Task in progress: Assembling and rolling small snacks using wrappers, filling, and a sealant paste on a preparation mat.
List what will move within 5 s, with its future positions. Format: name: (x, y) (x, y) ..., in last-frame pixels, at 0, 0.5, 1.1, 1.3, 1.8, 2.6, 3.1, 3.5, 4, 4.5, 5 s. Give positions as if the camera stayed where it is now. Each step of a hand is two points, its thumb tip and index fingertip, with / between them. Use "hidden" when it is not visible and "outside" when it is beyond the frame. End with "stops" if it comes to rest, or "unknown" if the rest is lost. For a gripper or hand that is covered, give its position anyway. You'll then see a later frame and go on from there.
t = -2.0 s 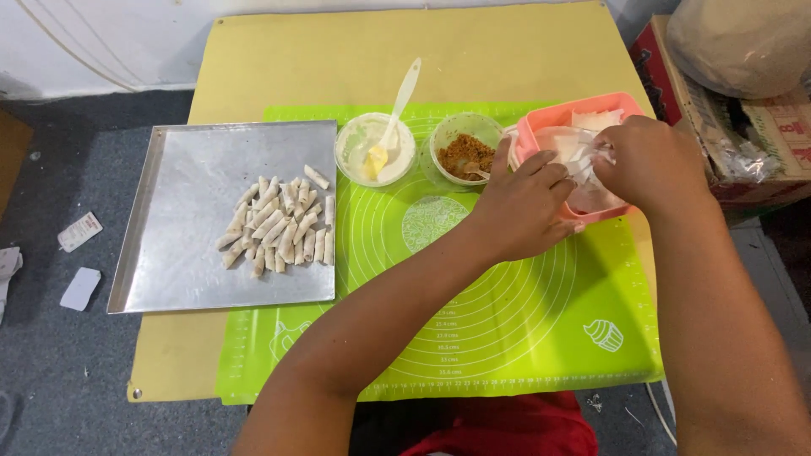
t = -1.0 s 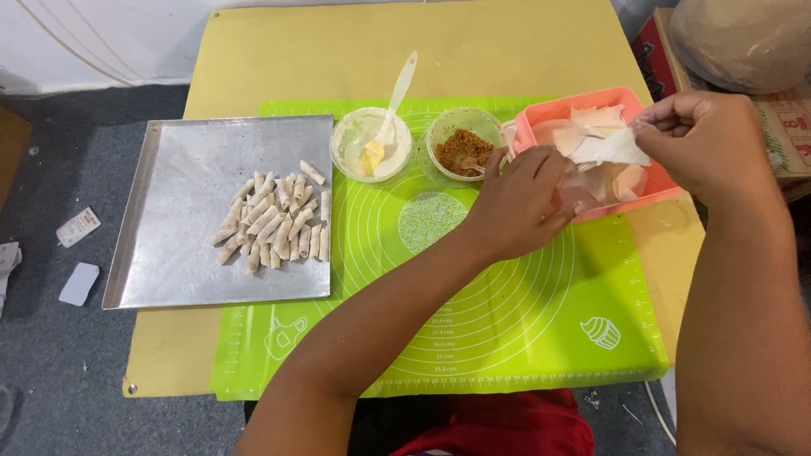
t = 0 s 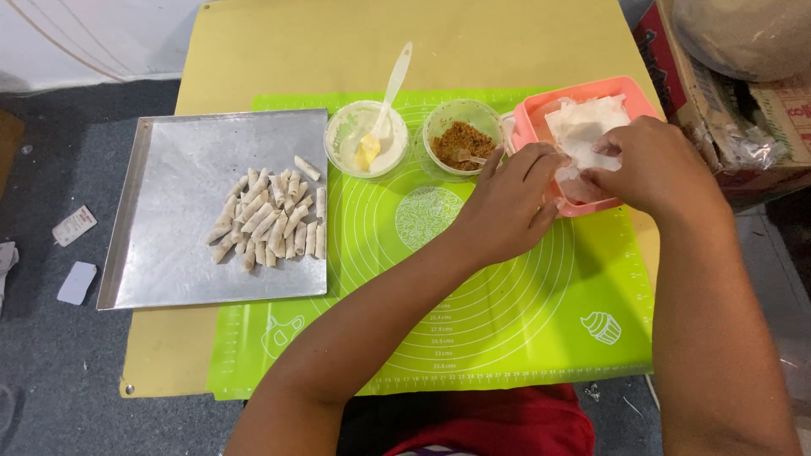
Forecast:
triangular white wrapper: (588, 146) (588, 137) (520, 149) (449, 200) (419, 245) stops
round plastic tub of white paste: (366, 139) (366, 139) (366, 139) (366, 139) (366, 139) (364, 144) (400, 152) (412, 169) (390, 158) (363, 143) (365, 139)
pastry brush with yellow bristles: (385, 105) (385, 105) (385, 105) (385, 105) (385, 105) (385, 105) (441, 141) (461, 171) (502, 158) (515, 155) (507, 167)
left hand: (550, 203)/(562, 163) (509, 205)/(506, 163) (446, 200)/(448, 168) (444, 205)/(446, 184) (403, 213)/(395, 197) (331, 166)/(318, 149) (350, 170)/(343, 138) (361, 177)/(358, 147) (346, 171)/(346, 143) (329, 162)/(324, 140) (386, 202)/(371, 219)
right hand: (592, 178)/(605, 153) (616, 126)/(612, 130) (548, 131)/(544, 129) (471, 181)/(464, 178) (468, 230)/(463, 215) (449, 226)/(440, 214) (482, 169)/(482, 145) (490, 172)/(477, 160) (540, 146)/(533, 137) (550, 145)/(544, 142) (544, 145)/(533, 146)

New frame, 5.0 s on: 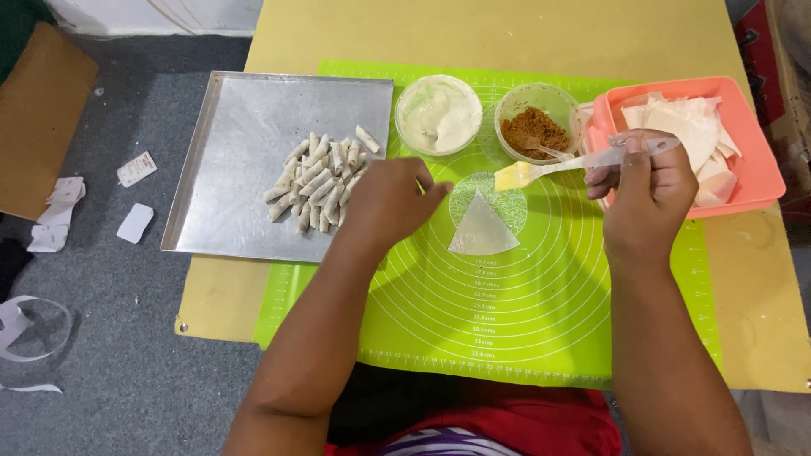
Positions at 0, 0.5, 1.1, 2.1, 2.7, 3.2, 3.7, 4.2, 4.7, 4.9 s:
pastry brush with yellow bristles: (580, 162) (548, 175) (531, 178) (536, 181) (531, 179) (540, 171) (548, 171) (550, 172) (546, 175) (537, 178)
left hand: (450, 183)/(431, 198) (466, 236)/(436, 231) (461, 234)/(437, 227) (462, 232)/(438, 228) (460, 236)/(436, 231) (460, 235)/(436, 230) (466, 242)/(433, 235) (461, 236)/(437, 228) (468, 242)/(435, 235) (467, 242)/(436, 231)
right hand: (635, 143)/(622, 142) (589, 153)/(576, 160) (572, 158)/(556, 161) (578, 162)/(561, 166) (571, 159)/(557, 161) (576, 157)/(562, 158) (591, 158)/(575, 159) (596, 157)/(573, 160) (587, 162)/(573, 167) (572, 159)/(556, 163)

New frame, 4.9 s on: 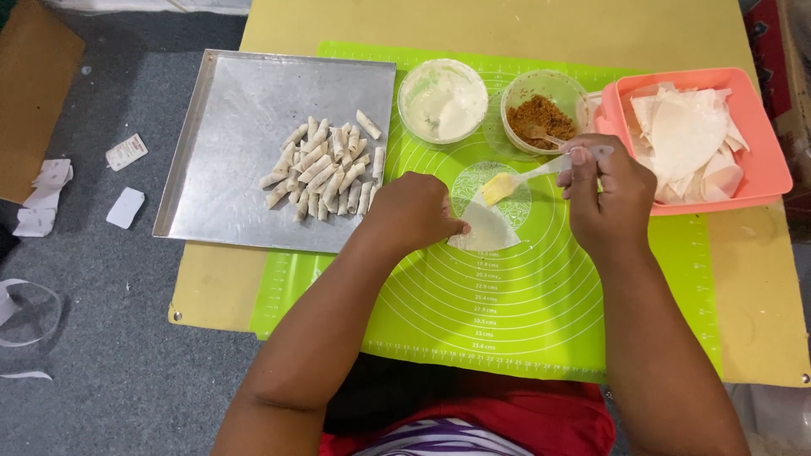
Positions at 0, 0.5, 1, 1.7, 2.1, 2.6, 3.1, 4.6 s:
pastry brush with yellow bristles: (546, 168) (571, 121) (495, 88) (474, 71) stops
small clear plastic spoon: (551, 138) (551, 138) (551, 138) (554, 141) (556, 135) (554, 119) (548, 136) (559, 130)
left hand: (470, 233)/(439, 222) (460, 162)/(434, 176) (442, 159)/(373, 82) (469, 150)/(439, 100) (516, 178)/(505, 129) (505, 192)/(507, 143) stops
right hand: (582, 149)/(565, 153) (637, 124)/(621, 113) (544, 51)/(518, 58) (559, 170)/(575, 131) (579, 136)/(590, 142) (579, 122)/(584, 125) (564, 143)/(569, 144) (597, 137)/(582, 143)

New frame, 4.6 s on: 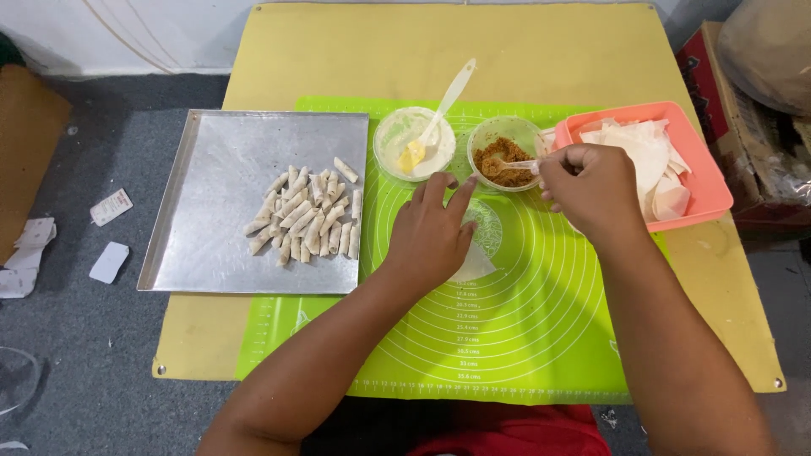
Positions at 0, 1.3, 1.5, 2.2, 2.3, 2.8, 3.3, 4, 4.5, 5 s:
triangular white wrapper: (475, 262) (475, 262) (475, 262) (475, 262) (475, 262) (475, 262) (456, 260) (463, 257) stops
small clear plastic spoon: (517, 165) (491, 248) (488, 249) (509, 215) (528, 187) stops
left hand: (470, 223)/(470, 184) (433, 259)/(431, 244) (437, 260)/(434, 244) (438, 262)/(433, 250) (437, 263)/(429, 255) (439, 271)/(421, 257) (435, 269)/(427, 267) (442, 258)/(441, 250) (454, 263)/(449, 239) (452, 275)/(447, 233)
right hand: (550, 169)/(538, 175) (519, 254)/(516, 249) (515, 254)/(513, 247) (533, 226)/(530, 224) (552, 204)/(552, 204) (538, 199)/(542, 192) (493, 272)/(493, 265) (498, 258)/(494, 250) (496, 255)/(492, 250) (495, 269)/(490, 260)

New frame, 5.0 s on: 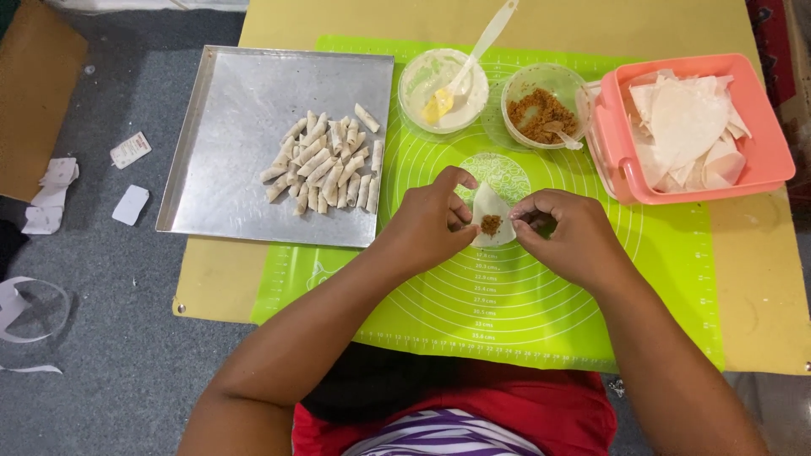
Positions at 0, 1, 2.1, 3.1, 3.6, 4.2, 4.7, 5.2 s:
left hand: (474, 233)/(472, 189) (471, 230)/(471, 169) (471, 223)/(469, 168) (480, 229)/(484, 191) (478, 231)/(487, 204) (473, 232)/(480, 229) (479, 240)/(481, 224) (482, 231)/(481, 223)
right hand: (519, 229)/(514, 220) (520, 229)/(511, 219) (499, 228)/(491, 219) (499, 232)/(495, 214) (509, 232)/(500, 220) (508, 240)/(502, 236) (501, 232)/(501, 227) (504, 231)/(502, 225)

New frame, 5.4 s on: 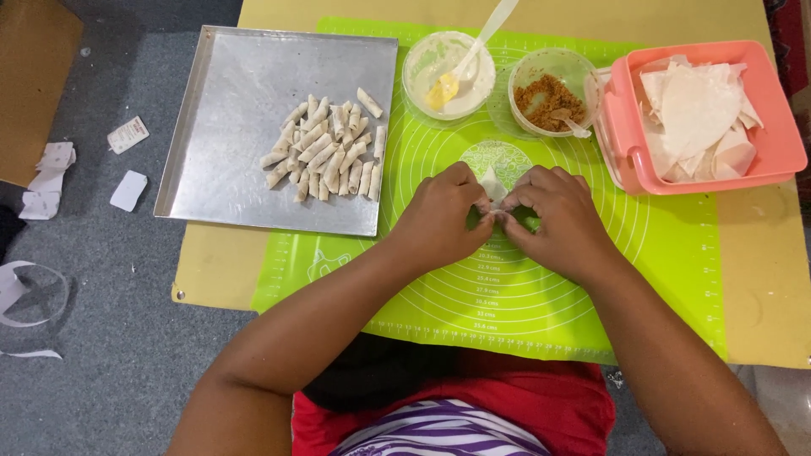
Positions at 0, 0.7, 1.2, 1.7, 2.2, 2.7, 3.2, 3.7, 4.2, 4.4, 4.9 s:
left hand: (488, 215)/(481, 210) (479, 216)/(481, 206) (483, 213)/(481, 208) (486, 212)/(478, 209) (479, 213)/(479, 207) (482, 210)/(479, 204) (488, 209)/(480, 200) (482, 207)/(478, 200) (483, 204)/(475, 197) (478, 202)/(475, 196) (478, 193)/(475, 190)
right hand: (508, 218)/(508, 214) (509, 221)/(507, 211) (505, 214)/(506, 210) (506, 216)/(510, 213) (511, 220)/(506, 212) (507, 209)/(507, 205) (503, 207)/(505, 204) (510, 205)/(507, 201) (506, 199)/(503, 199) (504, 197)/(505, 195) (501, 190)/(501, 191)

